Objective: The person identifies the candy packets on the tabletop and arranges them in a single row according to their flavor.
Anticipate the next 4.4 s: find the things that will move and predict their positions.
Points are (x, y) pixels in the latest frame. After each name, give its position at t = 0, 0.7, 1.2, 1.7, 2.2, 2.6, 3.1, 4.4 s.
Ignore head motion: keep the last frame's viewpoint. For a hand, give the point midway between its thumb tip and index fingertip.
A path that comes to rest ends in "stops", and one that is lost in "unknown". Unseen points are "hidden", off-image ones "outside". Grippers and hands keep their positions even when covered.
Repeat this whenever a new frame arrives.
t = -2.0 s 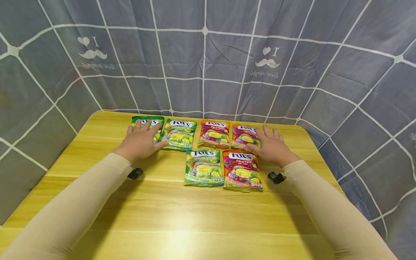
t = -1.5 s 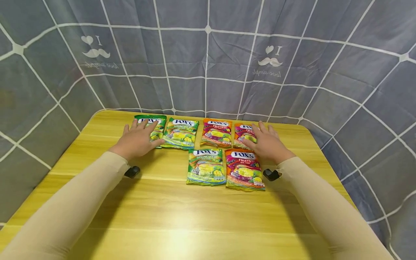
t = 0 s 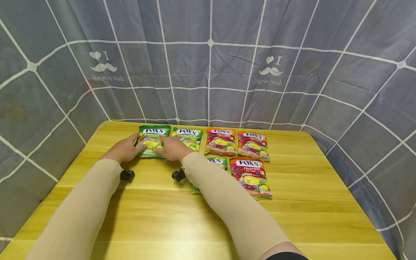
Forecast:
green Fox's candy packet: (152, 141) (152, 140) (151, 141) (149, 144) (144, 143) (129, 150) (122, 164) (120, 167)
left hand: (140, 139) (143, 140) (140, 139) (138, 141) (134, 141) (120, 145) (112, 158) (107, 165)
right hand: (154, 143) (156, 145) (154, 144) (153, 145) (146, 145) (133, 152) (125, 166) (123, 168)

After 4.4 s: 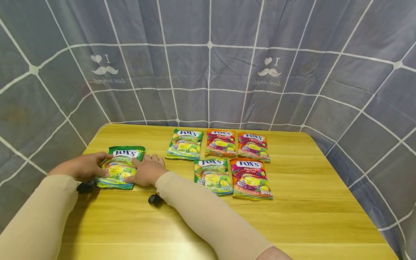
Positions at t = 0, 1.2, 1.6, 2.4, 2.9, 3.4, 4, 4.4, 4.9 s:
left hand: (108, 167) (109, 166) (108, 166) (126, 145) (167, 137) (175, 143) (176, 143) unknown
right hand: (123, 170) (124, 169) (124, 169) (140, 150) (183, 137) (188, 144) stops

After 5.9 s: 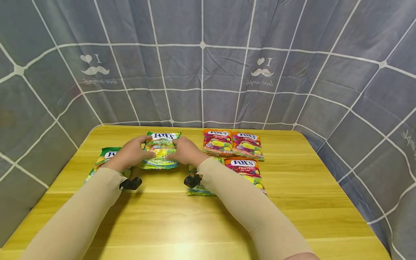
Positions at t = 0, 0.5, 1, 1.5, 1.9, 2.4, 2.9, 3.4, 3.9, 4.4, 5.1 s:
green Fox's candy packet: (161, 150) (157, 167) (156, 172) (156, 173) (155, 173) (155, 173) (156, 174) (156, 173) (156, 173) (156, 173) (152, 166)
left hand: (152, 146) (148, 161) (147, 169) (147, 172) (147, 173) (147, 173) (147, 173) (147, 173) (146, 173) (146, 173) (182, 167)
right hand: (167, 149) (163, 165) (163, 173) (163, 174) (163, 175) (163, 175) (163, 176) (163, 176) (163, 176) (163, 173) (204, 166)

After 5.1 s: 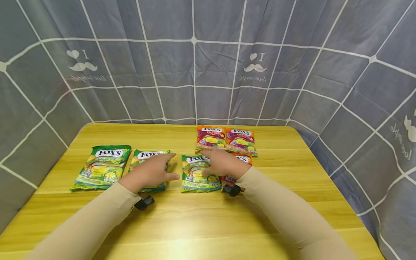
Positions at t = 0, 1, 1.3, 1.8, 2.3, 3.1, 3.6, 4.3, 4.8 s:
left hand: (175, 165) (187, 173) (183, 170) (180, 169) unknown
right hand: (197, 163) (205, 169) (202, 168) (199, 168) stops

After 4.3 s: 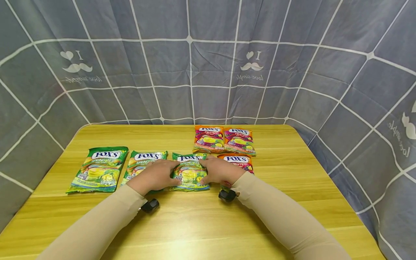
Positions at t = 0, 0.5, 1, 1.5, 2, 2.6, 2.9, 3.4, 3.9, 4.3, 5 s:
green Fox's candy packet: (190, 172) (191, 172) (192, 171) (189, 162) stops
red Fox's Fruits candy packet: (237, 168) (237, 168) (237, 168) (237, 168) (238, 173) (238, 173) (236, 172) (228, 170) stops
right hand: (196, 171) (196, 171) (196, 170) (217, 158) (241, 166) (242, 171) (240, 169) (234, 166) (233, 168) stops

